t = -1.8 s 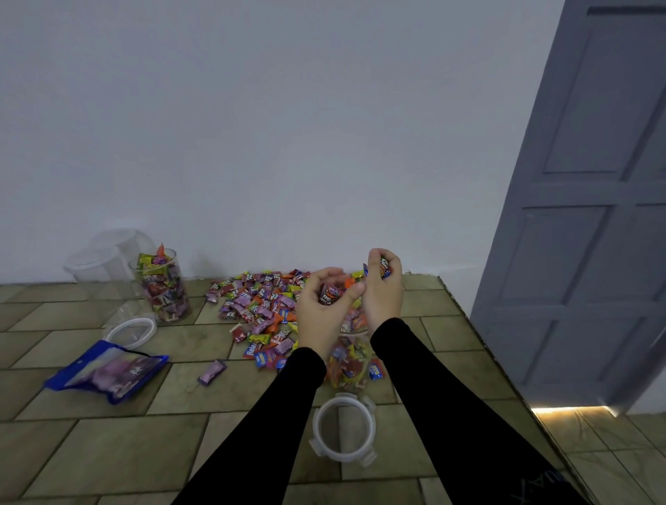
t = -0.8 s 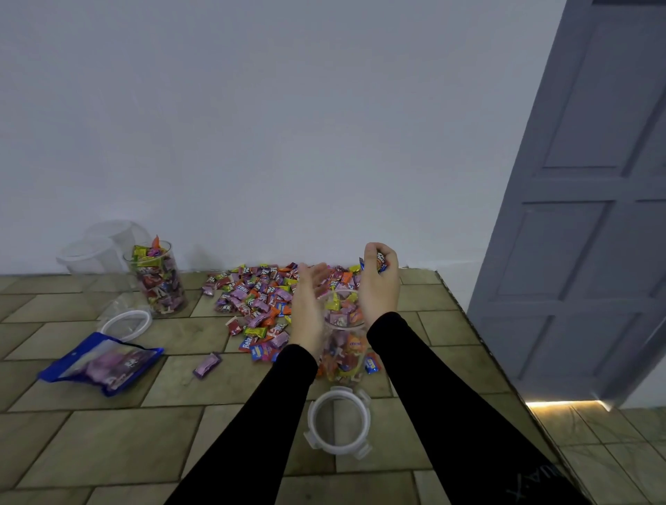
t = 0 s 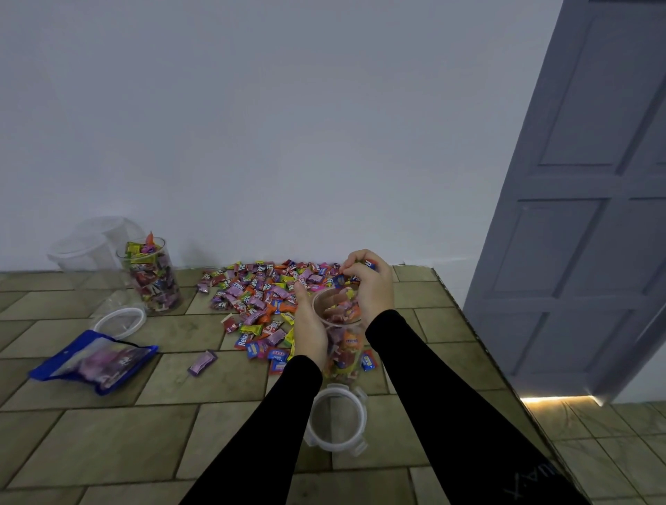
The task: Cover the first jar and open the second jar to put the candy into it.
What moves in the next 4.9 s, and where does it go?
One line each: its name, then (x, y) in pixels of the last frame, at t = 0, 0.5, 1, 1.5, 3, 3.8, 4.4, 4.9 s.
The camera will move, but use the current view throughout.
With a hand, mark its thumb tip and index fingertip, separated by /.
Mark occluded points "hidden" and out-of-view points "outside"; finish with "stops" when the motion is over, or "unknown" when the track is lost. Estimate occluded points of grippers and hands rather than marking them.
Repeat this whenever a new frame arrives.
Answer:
handful of wrapped candies: (363, 271) (355, 285) hidden hidden hidden hidden hidden hidden
handful of wrapped candies: hidden hidden hidden hidden hidden hidden (233, 279) (244, 255)
left hand: (301, 281)/(349, 296) (302, 283)/(347, 295) (291, 278)/(329, 289) (245, 296)/(252, 299) (227, 283)/(226, 279) (230, 290)/(224, 293) (238, 294)/(227, 301) (239, 281)/(238, 290)
right hand: (344, 275)/(345, 271) (356, 249)/(335, 235) (325, 248)/(304, 257) (238, 271)/(236, 270) (224, 275)/(241, 283) (226, 273)/(238, 271) (233, 278)/(240, 274) (242, 256)/(250, 260)

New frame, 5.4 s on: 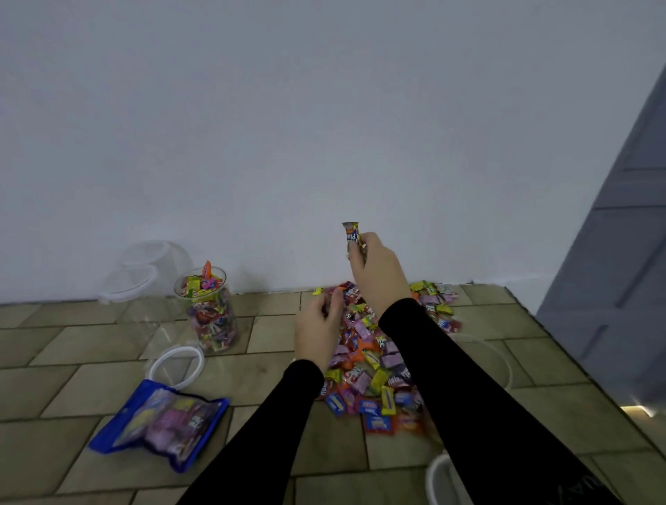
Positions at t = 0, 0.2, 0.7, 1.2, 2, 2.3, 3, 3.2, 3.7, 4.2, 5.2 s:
handful of wrapped candies: (327, 304) (347, 295) (447, 306) (448, 299) (458, 307) (462, 312) hidden hidden hidden hidden hidden
handful of wrapped candies: (354, 238) (390, 233) (524, 262) (521, 269) (503, 269) (503, 270) (508, 270) (510, 267) (499, 292) (473, 307) hidden
left hand: (339, 289)/(332, 319) (354, 282)/(352, 317) (446, 286)/(446, 335) (451, 285)/(443, 273) (450, 288)/(459, 327) (453, 294)/(466, 326) (421, 318)/(450, 313) (414, 330)/(462, 342) (416, 347)/(459, 349) (412, 345)/(454, 347) (411, 396)/(385, 365)
right hand: (351, 240)/(353, 243) (389, 236)/(386, 241) (518, 264)/(503, 274) (521, 270)/(501, 278) (501, 271)/(488, 276) (501, 271)/(487, 278) (507, 270)/(493, 279) (506, 265)/(494, 278) (493, 292)/(484, 307) (473, 313)/(465, 330) (462, 385)/(458, 360)

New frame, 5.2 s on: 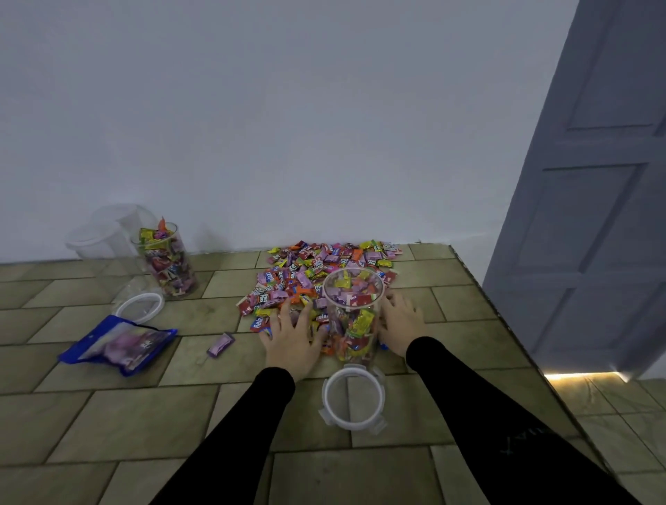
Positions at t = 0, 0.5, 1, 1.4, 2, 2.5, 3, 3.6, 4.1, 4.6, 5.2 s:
handful of wrapped candies: hidden hidden hidden (309, 275) (306, 234) (321, 241) (318, 254) hidden hidden hidden hidden
handful of wrapped candies: hidden hidden hidden (357, 259) (376, 207) (381, 225) (382, 227) (378, 230) (378, 231) (378, 231) (363, 241)
left hand: (324, 324)/(309, 302) (322, 312)/(315, 292) (321, 297)/(316, 295) (317, 273)/(314, 274) (307, 222)/(312, 228) (322, 226)/(330, 232) (335, 245)/(333, 248) (325, 243)/(342, 238) (335, 246)/(346, 246) (317, 242)/(342, 244) (310, 261)/(358, 277)
right hand: (375, 318)/(376, 299) (350, 307)/(349, 283) (338, 291)/(347, 296) (349, 263)/(359, 276) (374, 193)/(373, 220) (387, 210)/(374, 238) (387, 212)/(374, 237) (386, 213)/(373, 238) (387, 212)/(371, 234) (387, 213)/(375, 236) (363, 223)/(355, 239)

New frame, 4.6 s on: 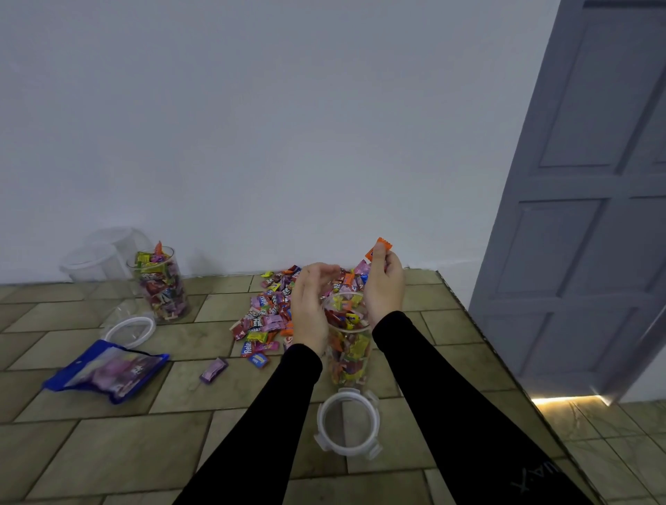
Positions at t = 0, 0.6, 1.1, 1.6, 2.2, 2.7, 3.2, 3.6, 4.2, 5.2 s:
handful of wrapped candies: (373, 257) (358, 267) (351, 279) (341, 318) (341, 318) hidden hidden hidden hidden hidden
handful of wrapped candies: hidden hidden hidden hidden hidden hidden hidden hidden (246, 336) (292, 267)
handful of wrapped candies: hidden hidden hidden hidden hidden hidden hidden hidden (283, 321) (345, 233)
left hand: (316, 267)/(339, 270) (308, 286)/(353, 301) (310, 287)/(352, 300) (316, 290)/(357, 302) (321, 291)/(355, 301) (302, 301)/(312, 309) (255, 350)/(237, 329) (261, 339)/(256, 317) (251, 337)/(252, 327) (299, 256)/(306, 264)
right hand: (381, 241)/(370, 262) (358, 250)/(351, 265) (350, 266)/(348, 281) (344, 276)/(337, 273) (342, 260)/(328, 261) (310, 269)/(299, 262) (274, 341)/(276, 315) (274, 339)/(267, 314) (280, 331)/(277, 325) (344, 228)/(336, 230)

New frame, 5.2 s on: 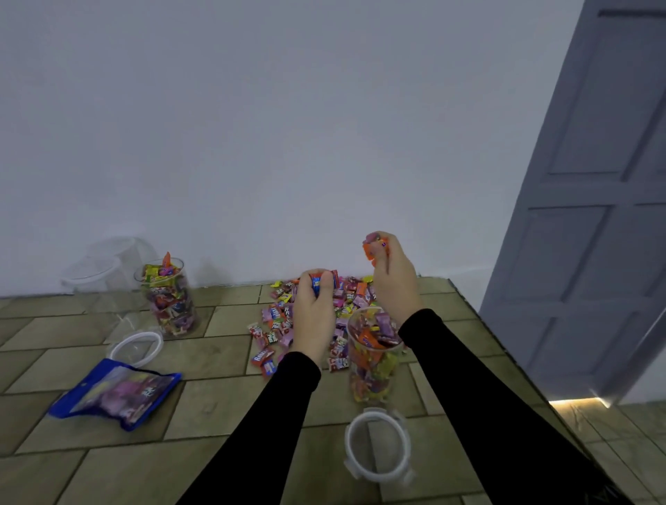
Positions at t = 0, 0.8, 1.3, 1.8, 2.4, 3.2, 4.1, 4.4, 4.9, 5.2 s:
handful of wrapped candies: (319, 282) (353, 288) hidden hidden hidden hidden hidden hidden hidden hidden
handful of wrapped candies: (375, 247) (397, 259) (394, 258) (394, 257) (376, 268) (378, 279) (367, 319) hidden hidden hidden
left hand: (326, 271)/(334, 279) (365, 281)/(372, 275) (381, 280)/(373, 272) (340, 287)/(368, 294) (336, 288)/(369, 297) (339, 288)/(366, 293) (344, 288)/(364, 292) (341, 287)/(375, 300) (339, 291)/(370, 304) (343, 290)/(376, 304)
right hand: (374, 241)/(365, 243) (406, 251)/(392, 256) (403, 250)/(390, 252) (402, 250)/(389, 252) (379, 258)/(370, 254) (363, 275)/(363, 278) (361, 286)/(340, 283) (363, 325)/(353, 302) (369, 324)/(364, 320) (369, 327)/(359, 310)

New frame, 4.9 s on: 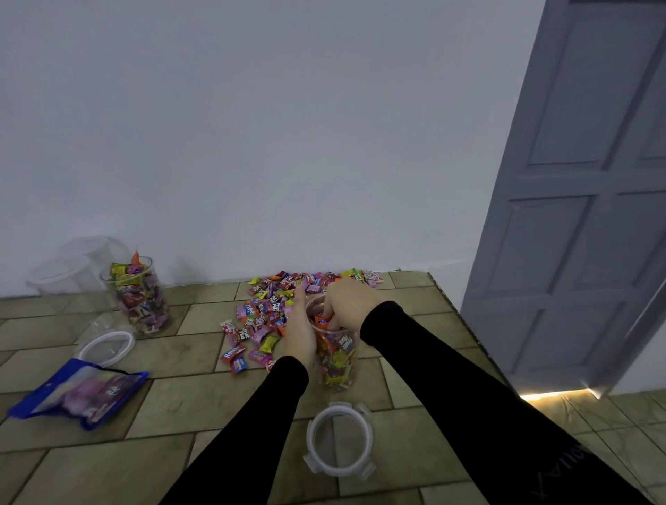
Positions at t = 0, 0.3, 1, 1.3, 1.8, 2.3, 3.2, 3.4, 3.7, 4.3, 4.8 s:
handful of wrapped candies: hidden hidden hidden hidden hidden (331, 284) (315, 251) (316, 262) (318, 279) hidden hidden
handful of wrapped candies: hidden hidden hidden hidden (359, 283) (354, 283) (343, 235) (343, 243) (346, 255) (346, 259) (336, 276)
left hand: (300, 286)/(335, 298) (304, 285)/(340, 299) (332, 301)/(324, 299) (332, 293)/(330, 285) (343, 289)/(340, 283) (333, 293)/(335, 296) (310, 242)/(317, 241) (313, 252)/(321, 248) (311, 270)/(321, 264) (312, 276)/(317, 272) (301, 285)/(335, 293)
right hand: (330, 318)/(327, 314) (329, 321)/(320, 305) (352, 284)/(351, 287) (353, 289)/(355, 282) (362, 283)/(364, 275) (364, 286)/(346, 279) (336, 236)/(332, 222) (333, 244)/(332, 227) (337, 255)/(338, 239) (337, 258)/(338, 243) (327, 279)/(323, 260)

